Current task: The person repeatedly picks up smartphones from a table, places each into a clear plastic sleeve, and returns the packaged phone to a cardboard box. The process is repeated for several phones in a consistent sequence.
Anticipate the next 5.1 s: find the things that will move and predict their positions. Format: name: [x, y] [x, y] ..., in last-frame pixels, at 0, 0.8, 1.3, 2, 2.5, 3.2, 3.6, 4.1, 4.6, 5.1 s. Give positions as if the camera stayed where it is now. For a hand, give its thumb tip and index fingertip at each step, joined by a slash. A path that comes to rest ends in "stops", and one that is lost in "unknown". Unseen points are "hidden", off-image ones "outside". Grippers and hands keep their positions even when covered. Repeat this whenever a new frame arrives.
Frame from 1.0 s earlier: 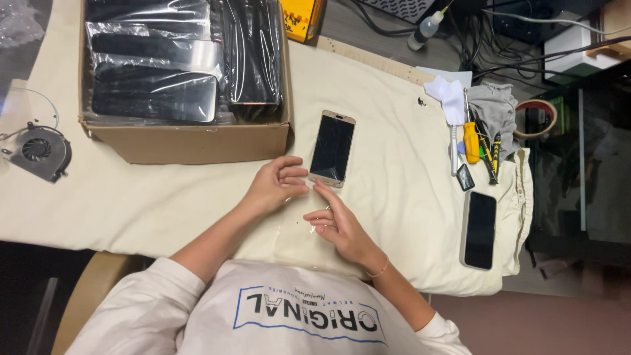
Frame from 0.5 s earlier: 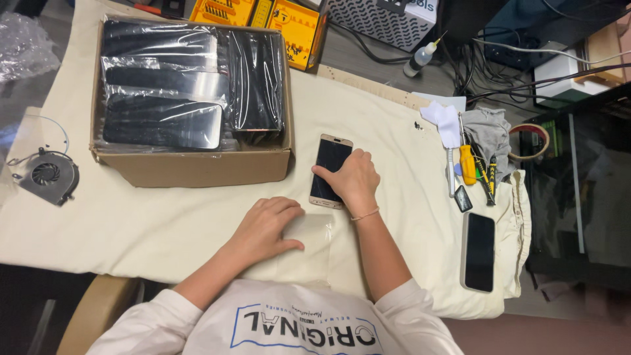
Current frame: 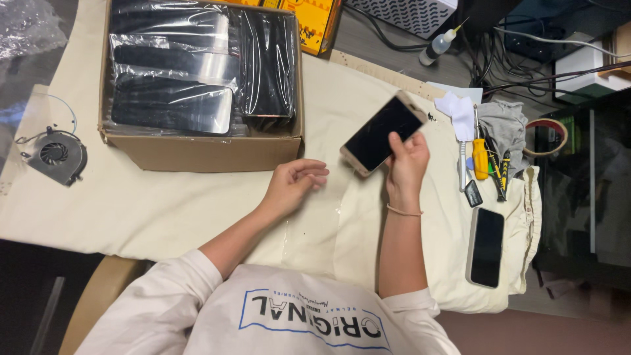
gold smartphone: [384, 133] [370, 144] [373, 149] [374, 154] [356, 188] [335, 199] [324, 198] [336, 203] [331, 199] [327, 195]
clear plastic sleeve: [314, 219] [315, 223] [312, 224] [308, 222] [320, 211] [338, 198] [327, 193] [332, 196] [329, 196] [326, 195]
left hand: [314, 178]/[326, 165] [331, 177]/[332, 164] [332, 174]/[335, 163] [322, 168]/[331, 159] [330, 185]/[345, 174] [349, 177]/[351, 158] [336, 183]/[327, 135] [329, 224]/[335, 196] [330, 233]/[362, 212] [299, 204]/[302, 194]
right hand: [392, 132]/[403, 125] [382, 145]/[393, 135] [387, 150]/[398, 140] [386, 155]/[399, 142] [353, 187]/[362, 184] [373, 176]/[381, 173] [336, 194]/[336, 185] [349, 184]/[341, 160] [340, 196]/[331, 164] [331, 203]/[338, 204]

